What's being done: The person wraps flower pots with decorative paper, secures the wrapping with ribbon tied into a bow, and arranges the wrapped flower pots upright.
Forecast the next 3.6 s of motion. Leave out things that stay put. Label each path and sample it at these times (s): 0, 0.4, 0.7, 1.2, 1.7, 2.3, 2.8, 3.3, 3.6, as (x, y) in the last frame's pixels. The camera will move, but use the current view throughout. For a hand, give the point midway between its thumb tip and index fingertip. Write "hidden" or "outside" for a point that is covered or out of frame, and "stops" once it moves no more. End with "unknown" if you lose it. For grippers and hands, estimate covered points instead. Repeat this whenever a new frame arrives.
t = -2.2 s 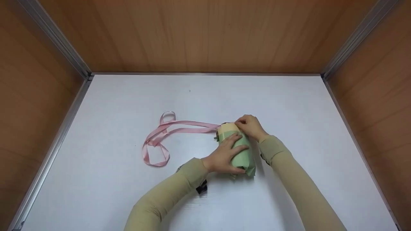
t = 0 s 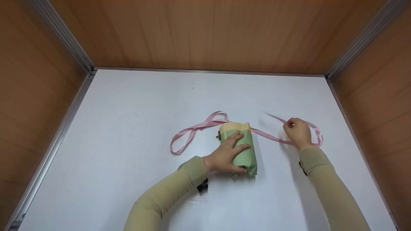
flower pot wrapped in green and yellow paper: (238, 148) (238, 148) (239, 147) (241, 148) (240, 148) (249, 129) (246, 121) stops
pink satin ribbon: (253, 131) (254, 131) (225, 121) stops
left hand: (245, 159) (243, 158) (240, 158) (236, 147) (235, 153) (238, 133) (237, 124) (235, 125) (232, 124)
right hand: (283, 125) (287, 130) (247, 149) (243, 147) (244, 147) (254, 129) (251, 120) (250, 120) (246, 121)

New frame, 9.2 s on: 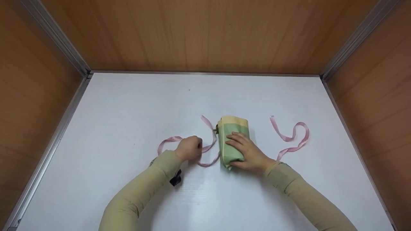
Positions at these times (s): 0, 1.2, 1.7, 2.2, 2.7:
left hand: (196, 149) (158, 144) (161, 149) (179, 140) (197, 131)

